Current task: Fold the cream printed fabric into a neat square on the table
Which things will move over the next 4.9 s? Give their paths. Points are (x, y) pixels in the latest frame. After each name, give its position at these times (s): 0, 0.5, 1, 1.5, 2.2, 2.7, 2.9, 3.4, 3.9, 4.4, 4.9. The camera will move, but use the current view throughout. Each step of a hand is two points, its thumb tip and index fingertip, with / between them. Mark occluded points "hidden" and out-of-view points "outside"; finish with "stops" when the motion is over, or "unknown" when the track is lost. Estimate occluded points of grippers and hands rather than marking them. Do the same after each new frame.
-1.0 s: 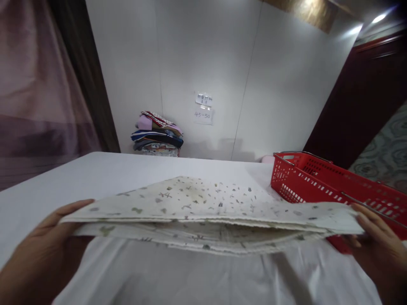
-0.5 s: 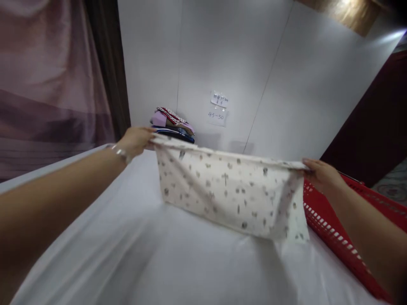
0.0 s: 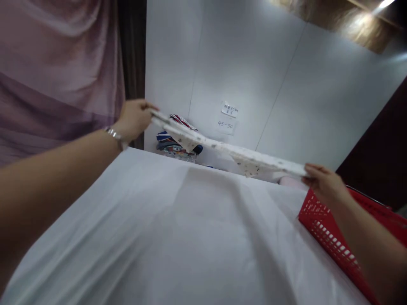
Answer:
cream printed fabric: (229, 153) (207, 212) (203, 233) (201, 228) (202, 228) stops
left hand: (149, 111)/(149, 116) (116, 232)/(126, 225) (87, 268)/(103, 258) (129, 276)/(142, 269) (182, 270)/(185, 268) (181, 271)/(184, 273) (182, 272)/(186, 272) (187, 278)/(189, 278) (185, 279)/(185, 282) (186, 278)/(186, 282) (186, 275)/(190, 276)
right hand: (299, 177)/(299, 175) (282, 260)/(281, 255) (289, 297)/(287, 292) (261, 299)/(256, 282) (204, 283)/(199, 277) (209, 272)/(203, 268) (208, 271)/(203, 271) (203, 283)/(199, 276) (208, 281)/(199, 279) (206, 278)/(200, 281) (209, 278)/(200, 275)

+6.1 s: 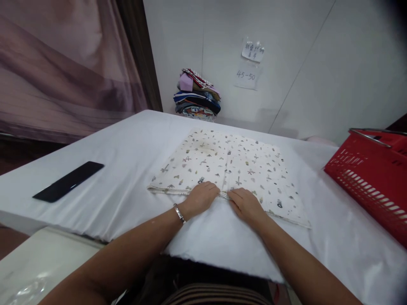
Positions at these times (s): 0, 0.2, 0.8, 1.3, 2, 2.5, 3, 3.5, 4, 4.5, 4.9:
left hand: (217, 194)/(218, 196) (216, 193)/(218, 195) (222, 196)/(220, 200) (218, 196)/(221, 200) (215, 199)/(218, 198) (157, 189)/(162, 185) (156, 191)/(164, 187) (152, 181)/(155, 180) (155, 173)/(151, 173) (148, 185)/(149, 183) (161, 188)/(152, 177)
right hand: (232, 200)/(227, 196) (232, 197)/(227, 194) (233, 196)/(227, 193) (231, 202)/(226, 197) (229, 200)/(222, 194) (225, 201)/(219, 199) stops

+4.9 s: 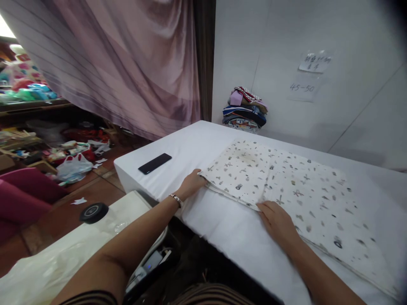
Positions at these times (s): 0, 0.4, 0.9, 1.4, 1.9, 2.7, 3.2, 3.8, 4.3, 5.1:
left hand: (207, 182)/(202, 172) (202, 177)/(203, 172) (206, 183)/(212, 177) (227, 188)/(228, 192) (225, 194)/(228, 195) (224, 189)/(228, 189) (222, 193)/(224, 196) (224, 192)/(228, 194) stops

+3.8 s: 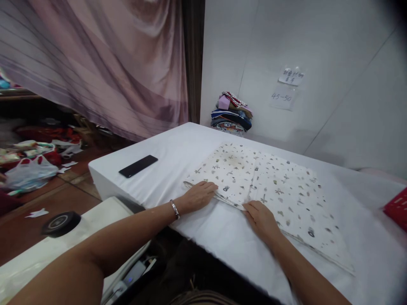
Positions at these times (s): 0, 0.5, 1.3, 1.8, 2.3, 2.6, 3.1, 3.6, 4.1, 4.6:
left hand: (213, 194)/(216, 196) (214, 199)/(216, 198) (213, 196)/(218, 196) (202, 193)/(206, 192) (184, 183)/(187, 181) (186, 180)/(189, 181) (187, 183)/(185, 183) (182, 186)/(185, 185) (183, 184)/(185, 186) (195, 187)/(196, 190)
right hand: (246, 210)/(242, 208) (246, 209)/(243, 207) (244, 209)/(238, 206) (217, 198)/(213, 198) (216, 199)/(213, 198) (216, 200)/(212, 198) (216, 199)/(212, 198) (215, 199)/(212, 198) (216, 198)/(210, 196) (216, 198)/(211, 193)

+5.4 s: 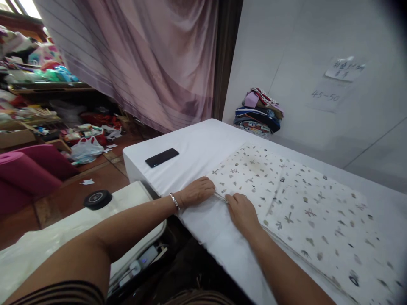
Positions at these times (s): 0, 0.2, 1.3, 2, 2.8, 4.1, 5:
left hand: (214, 193)/(212, 198) (214, 192)/(217, 194) (200, 183)/(203, 185) (219, 190)/(225, 189) (242, 199)/(247, 190) (258, 212)/(261, 202) (257, 212)/(260, 201)
right hand: (231, 204)/(227, 199) (231, 204)/(226, 198) (229, 203)/(226, 201) (231, 203)/(230, 200) outside outside outside

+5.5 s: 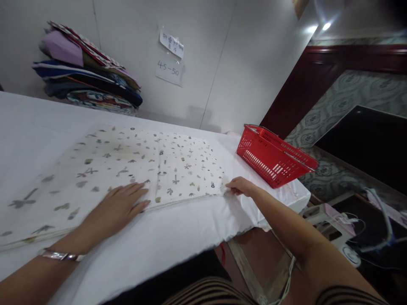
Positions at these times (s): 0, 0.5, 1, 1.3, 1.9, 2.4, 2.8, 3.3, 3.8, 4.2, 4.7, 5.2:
cream printed fabric: (157, 164) (157, 166) (157, 165) (157, 164) (157, 164) (156, 165) (157, 165) (158, 167) (162, 167) stops
left hand: (147, 203)/(147, 191) (148, 204)/(147, 192) (148, 204)/(148, 191) (148, 203)/(148, 191) (148, 203)/(148, 192) (148, 204)/(148, 192) (148, 206)/(148, 191) (148, 205)/(150, 192) (151, 204)/(150, 192) (175, 206)/(178, 199) (175, 200)/(176, 201) (175, 200)/(176, 201)
right hand: (226, 186)/(230, 188) (223, 191)/(230, 193) (223, 189)/(229, 191) (225, 183)/(230, 184) (223, 190)/(229, 191) (223, 192)/(229, 192) (231, 188)/(234, 186) (231, 189)/(235, 188) (232, 189)/(234, 187) (229, 191)/(225, 191) (212, 195)/(207, 195) (209, 192)/(203, 191)

